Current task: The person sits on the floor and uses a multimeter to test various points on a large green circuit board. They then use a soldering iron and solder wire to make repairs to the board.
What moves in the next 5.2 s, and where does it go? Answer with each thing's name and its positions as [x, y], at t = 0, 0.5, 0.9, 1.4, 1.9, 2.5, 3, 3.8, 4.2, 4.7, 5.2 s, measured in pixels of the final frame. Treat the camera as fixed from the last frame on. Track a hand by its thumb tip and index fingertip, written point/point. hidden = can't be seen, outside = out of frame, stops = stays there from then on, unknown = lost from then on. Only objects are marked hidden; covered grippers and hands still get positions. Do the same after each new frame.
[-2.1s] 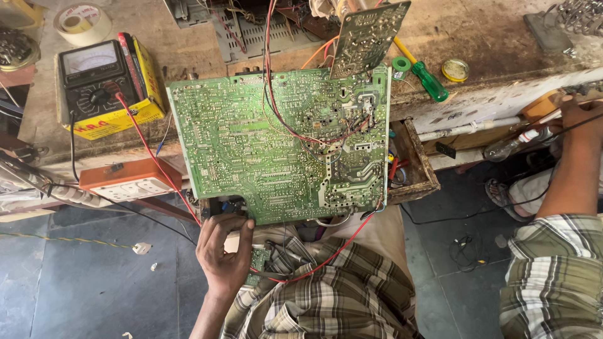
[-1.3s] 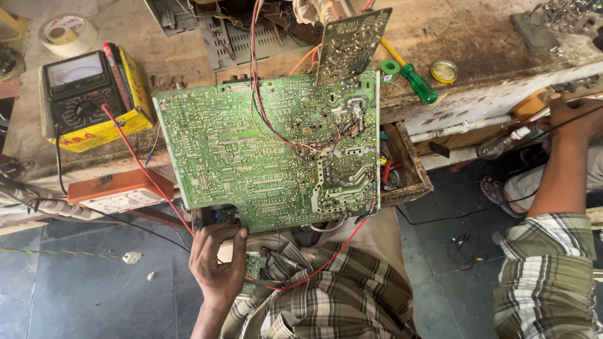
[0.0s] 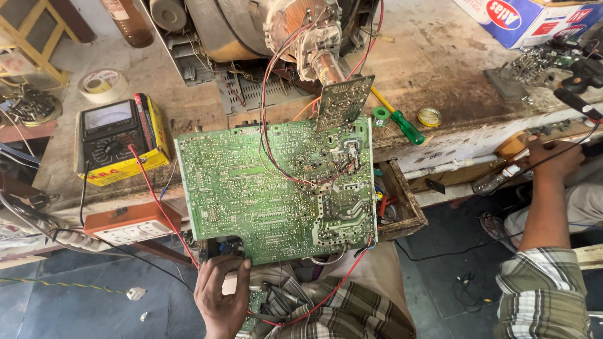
large green circuit board: [278, 191] [282, 193] [286, 197] stops
bundle of red and black wires: [263, 118] [263, 118] [263, 118] [263, 118] [263, 118] [263, 118] [263, 118] [251, 118] [251, 111] [259, 125] [256, 122]
left hand: [246, 261]/[238, 262] [247, 263]/[241, 262] [248, 264]/[241, 265] [248, 266]/[241, 268] [246, 268]/[239, 269] [249, 232]/[241, 230] [262, 120]/[248, 102] [257, 92]/[252, 86] [253, 81]/[246, 76] [261, 103]/[256, 90] [260, 147]/[247, 121]
right hand: [536, 135]/[544, 147] [531, 135]/[543, 149] [533, 138]/[549, 152] [535, 139]/[547, 149] [553, 152]/[553, 163] [456, 212]/[450, 207] [345, 269]/[348, 269] [346, 275]/[354, 270] [346, 278]/[354, 277] [351, 272]/[355, 269] [356, 257]/[358, 255]

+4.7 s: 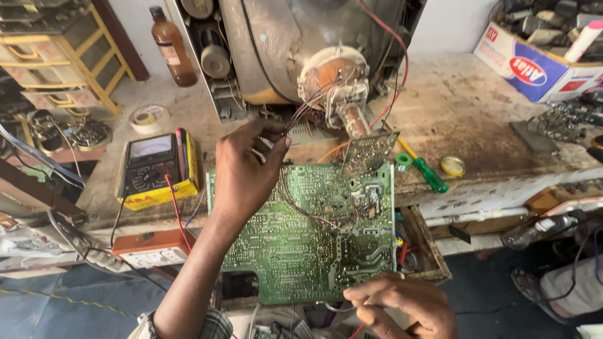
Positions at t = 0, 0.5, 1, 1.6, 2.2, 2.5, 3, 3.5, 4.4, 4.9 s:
bundle of red and black wires: [282, 162] [279, 158] [292, 152] stops
left hand: [284, 140]/[281, 128] [280, 179]/[271, 155] [264, 203]/[256, 182] [211, 262]/[199, 253] [211, 275]/[208, 264] [230, 274]/[226, 268] [243, 280]/[235, 262] [242, 279]/[236, 261] [250, 276]/[244, 257] outside/[345, 312]
right hand: [363, 310]/[366, 307] [368, 295]/[370, 293] [383, 282]/[384, 278] [558, 227]/[550, 231] outside [595, 206]/[598, 207] [564, 195]/[569, 192] [561, 198]/[566, 193] [553, 243]/[562, 235] [435, 335]/[435, 310]

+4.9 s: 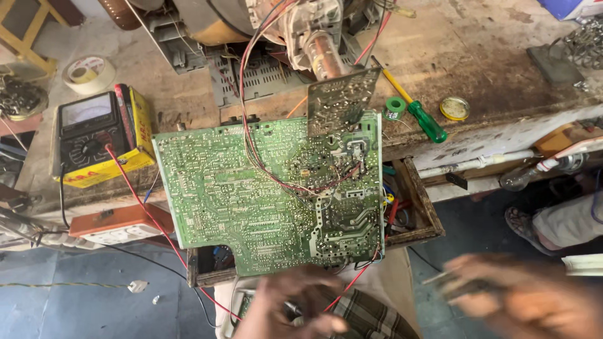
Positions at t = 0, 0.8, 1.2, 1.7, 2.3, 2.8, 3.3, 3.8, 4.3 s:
large green circuit board: [273, 193] [258, 192] [257, 192] [267, 185] [278, 183] [291, 178] stops
black power plug: [457, 282] [177, 280] [186, 281] [188, 267] [197, 262] [197, 263] [196, 259] stops
left hand: [337, 316]/[334, 282] [204, 268]/[207, 246] [203, 276]/[210, 241] [207, 265]/[212, 232] [211, 259]/[215, 229] [210, 258]/[216, 228] [210, 254]/[216, 228] stops
right hand: [432, 298]/[434, 273] [389, 158]/[385, 141] [383, 163]/[381, 149] [386, 167]/[379, 152] [392, 153]/[381, 151] [397, 150]/[389, 147] [394, 151]/[390, 146] [393, 150]/[385, 144] [393, 153]/[390, 150]

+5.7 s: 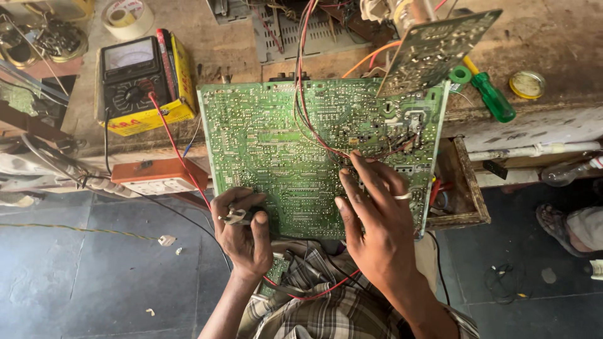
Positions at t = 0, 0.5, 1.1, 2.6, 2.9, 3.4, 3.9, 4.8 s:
large green circuit board: [320, 158] [318, 161] [308, 159] [318, 159] stops
black power plug: [241, 217] [243, 217] [241, 219] [259, 213] stops
red multimeter probe: hidden hidden hidden [468, 250] [415, 203] [384, 194] stops
left hand: [263, 212]/[259, 196] [264, 211]/[261, 196] [262, 212]/[259, 198] [281, 212]/[275, 203] stops
right hand: [340, 201]/[344, 173] [336, 204]/[343, 176] [406, 167]/[416, 154] [447, 239]/[464, 242] [401, 199]/[413, 182] [374, 171]/[375, 153] stops

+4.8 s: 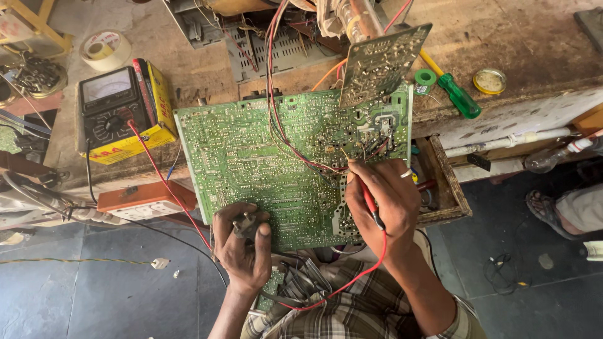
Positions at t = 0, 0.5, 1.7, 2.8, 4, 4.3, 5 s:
right hand: [355, 174]/[353, 159] [353, 174]/[351, 158] [348, 177]/[346, 160] [347, 177]/[346, 159] [347, 177]/[345, 159] stops

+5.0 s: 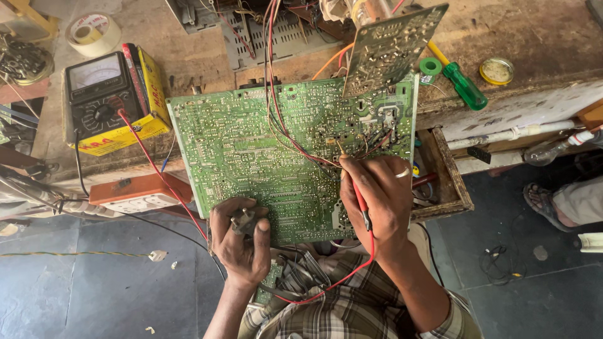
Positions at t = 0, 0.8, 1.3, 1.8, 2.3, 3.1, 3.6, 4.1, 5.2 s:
red multimeter probe: [358, 193] [359, 193] [358, 195] [355, 195] [356, 196] [369, 190] [404, 163] [388, 155] [389, 155]
right hand: [346, 173]/[344, 155] [347, 173]/[345, 156] [348, 172]/[347, 157] [345, 173]/[346, 154] [346, 173]/[346, 155] [355, 171]/[352, 153] [370, 155]/[370, 141] [361, 149]/[356, 137] [361, 152]/[358, 139]

